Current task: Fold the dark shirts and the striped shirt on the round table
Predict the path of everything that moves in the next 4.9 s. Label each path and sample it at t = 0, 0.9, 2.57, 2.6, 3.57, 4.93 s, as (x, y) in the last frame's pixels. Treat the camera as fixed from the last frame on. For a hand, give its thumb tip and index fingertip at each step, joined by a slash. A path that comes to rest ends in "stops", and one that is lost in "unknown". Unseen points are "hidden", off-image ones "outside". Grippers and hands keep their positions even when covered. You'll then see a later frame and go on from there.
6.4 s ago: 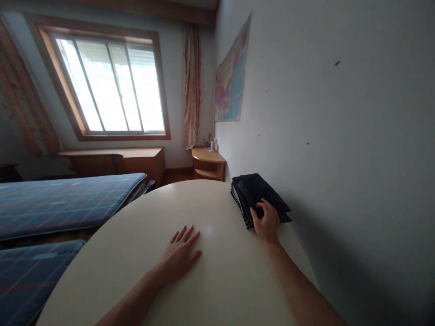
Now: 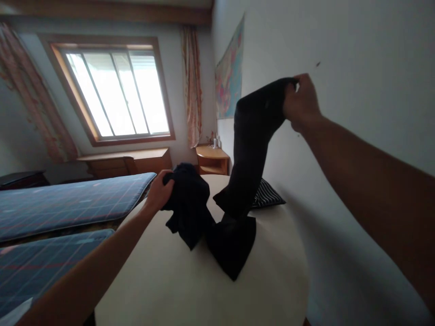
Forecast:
navy blue shirt: (189, 201) (171, 281) stops
plain black shirt: (246, 172) (239, 204) (242, 170) (238, 170) (216, 223) (208, 247)
black and white striped shirt: (268, 195) (268, 195) (268, 195) (268, 195) (255, 189) (207, 181)
left hand: (173, 181)/(174, 174) (223, 176)/(217, 169) (210, 143)/(197, 123) (205, 141)/(194, 123) (209, 231)/(212, 210) (189, 120)/(194, 129)
right hand: (293, 77)/(289, 76) (225, 120)/(231, 114) (222, 74)/(223, 61) (227, 76)/(227, 61) (257, 200)/(257, 196) (238, 182)/(238, 182)

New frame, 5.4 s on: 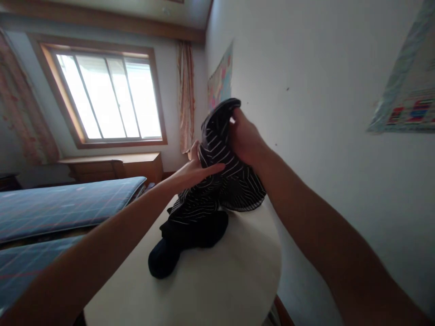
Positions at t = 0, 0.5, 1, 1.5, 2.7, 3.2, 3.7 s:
black and white striped shirt: (221, 170) (198, 188) (198, 216) (185, 230) stops
dark gray shirt: hidden (240, 193) (240, 191) (235, 172) (210, 175) (213, 158) hidden
right hand: (231, 94)/(210, 112) (231, 146)/(227, 149) (240, 201)/(240, 197) (255, 155)/(252, 151) (236, 168)/(239, 155) (210, 115)/(198, 116) (220, 172)/(218, 169)

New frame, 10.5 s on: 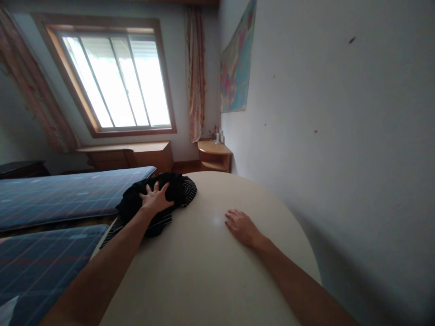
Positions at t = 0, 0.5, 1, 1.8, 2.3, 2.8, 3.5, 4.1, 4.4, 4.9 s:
black and white striped shirt: (150, 220) (152, 213) (132, 224) stops
black shirt with gray sleeve bands: (154, 195) (152, 190) (146, 194) (146, 194) (146, 194) (146, 194) (146, 193) (175, 201) (185, 204) (208, 210)
left hand: (174, 202)/(168, 183) (161, 187)/(155, 180) (201, 206)/(200, 194) (210, 222)/(212, 212) (210, 223)/(212, 213) (170, 197)/(165, 186) (178, 184)/(182, 180) (220, 209)/(223, 202) (221, 220)/(218, 193) (210, 228)/(216, 218)
right hand: (226, 223)/(225, 215) (226, 224)/(225, 215) (221, 220)/(223, 213) (217, 220)/(220, 208) (218, 220)/(220, 208) unknown

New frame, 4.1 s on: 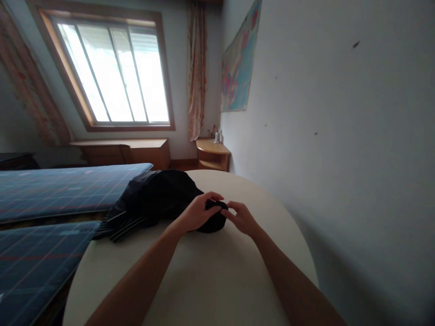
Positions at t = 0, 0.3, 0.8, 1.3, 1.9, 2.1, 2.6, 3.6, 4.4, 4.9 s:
black shirt with gray sleeve bands: (175, 197) (184, 200) (207, 208) (219, 227) (217, 245) (215, 229) (217, 228) (212, 206) (216, 207) (213, 200)
left hand: (220, 207)/(223, 200) (221, 218)/(218, 191) (209, 225)/(214, 216) (203, 208)/(204, 208) (203, 230)/(209, 230) (198, 203)/(202, 201) (194, 219)/(200, 208) (191, 214)/(196, 208) (197, 235)/(200, 225) (180, 189)/(179, 188)
right hand: (220, 210)/(221, 212) (240, 191)/(239, 198) (252, 192)/(246, 188) (249, 194)/(244, 198) (240, 204)/(237, 200) (247, 194)/(244, 187) (233, 223)/(234, 211) (239, 208)/(235, 206) (243, 201)/(248, 196) (254, 195)/(255, 192)

